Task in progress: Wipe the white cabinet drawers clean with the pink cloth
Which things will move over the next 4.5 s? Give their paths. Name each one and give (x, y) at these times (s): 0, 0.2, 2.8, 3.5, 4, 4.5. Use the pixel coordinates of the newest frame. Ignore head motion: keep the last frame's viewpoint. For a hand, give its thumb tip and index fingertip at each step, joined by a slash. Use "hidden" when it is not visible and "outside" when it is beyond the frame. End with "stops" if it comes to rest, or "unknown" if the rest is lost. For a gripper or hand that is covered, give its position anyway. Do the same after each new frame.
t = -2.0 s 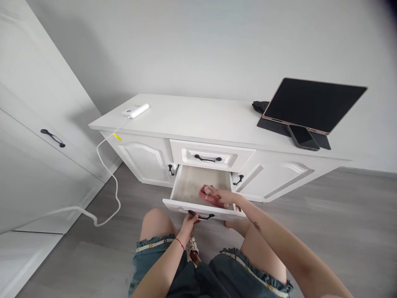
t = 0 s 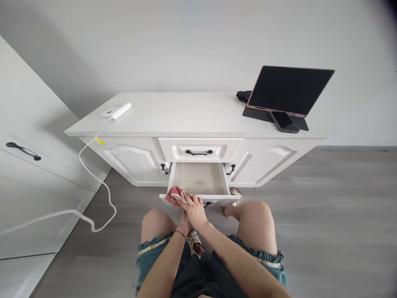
pink cloth: (176, 196) (193, 193) (172, 201) (201, 206) (223, 200) (224, 196)
right hand: (187, 206)/(177, 196) (203, 202)/(193, 193) (173, 206)/(172, 204) (199, 212)/(194, 212) (222, 209)/(216, 208) (228, 205)/(222, 205)

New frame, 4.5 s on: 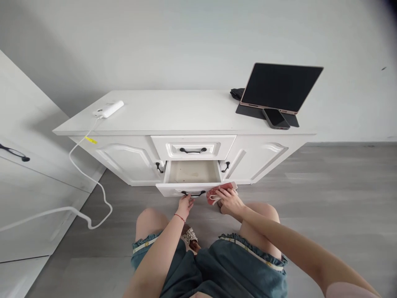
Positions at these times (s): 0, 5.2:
pink cloth: (218, 193) (238, 184)
white drawer with black handle: (194, 190) (197, 162)
left hand: (191, 194)/(189, 196) (192, 150)/(189, 153)
right hand: (222, 202)/(216, 202) (245, 180)/(240, 182)

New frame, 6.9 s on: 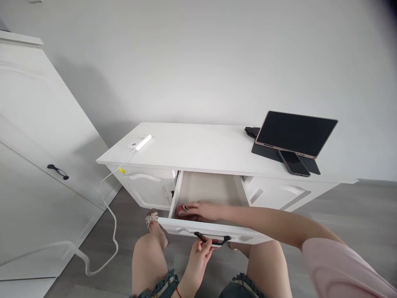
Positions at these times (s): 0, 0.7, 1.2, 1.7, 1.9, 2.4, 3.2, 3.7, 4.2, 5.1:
pink cloth: (185, 212) (186, 197) (193, 177) (196, 186) (196, 194) (201, 215) (212, 182) (216, 192) (221, 202) (230, 201)
right hand: (194, 221)/(183, 215) (194, 202)/(187, 202) (193, 178)/(190, 178) (205, 194)/(194, 192) (207, 201)/(194, 200) (213, 226)/(200, 226) (219, 185)/(208, 179) unknown

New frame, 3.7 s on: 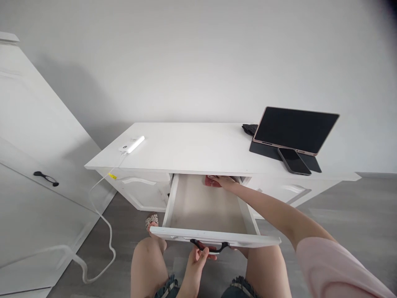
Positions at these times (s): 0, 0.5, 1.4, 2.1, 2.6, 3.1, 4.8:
pink cloth: (213, 194) (218, 205) (226, 206) (235, 233) (218, 231) (203, 230) (189, 243)
white drawer with black handle: (210, 241) (209, 239) (210, 238) (209, 238) (209, 236) (209, 234) (211, 232)

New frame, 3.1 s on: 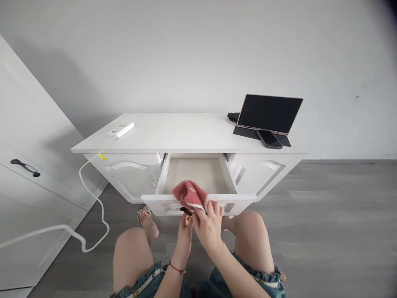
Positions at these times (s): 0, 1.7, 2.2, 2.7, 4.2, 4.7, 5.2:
pink cloth: (190, 195) (178, 209) (162, 218) (188, 219) (206, 225) (193, 231) (195, 225)
white drawer with black handle: (198, 206) (199, 204) (199, 204) (199, 204) (197, 177) (195, 166) (195, 165)
left hand: (197, 210)/(199, 211) (187, 218)/(189, 213) (161, 230)/(167, 225) (175, 223)/(170, 217) (194, 177)/(192, 182) (194, 164)/(192, 169) (196, 182)/(194, 182)
right hand: (196, 209)/(192, 205) (181, 219)/(174, 211) (161, 229)/(159, 225) (197, 224)/(189, 220) (206, 226)/(208, 221) (193, 232)/(194, 224) (197, 231)/(196, 220)

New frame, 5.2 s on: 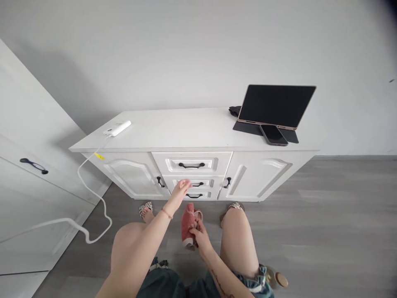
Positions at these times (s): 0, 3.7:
pink cloth: (189, 225) (216, 188)
left hand: (190, 181)/(188, 182) (191, 191)/(190, 191)
right hand: (191, 231)/(191, 220) (219, 184)/(220, 180)

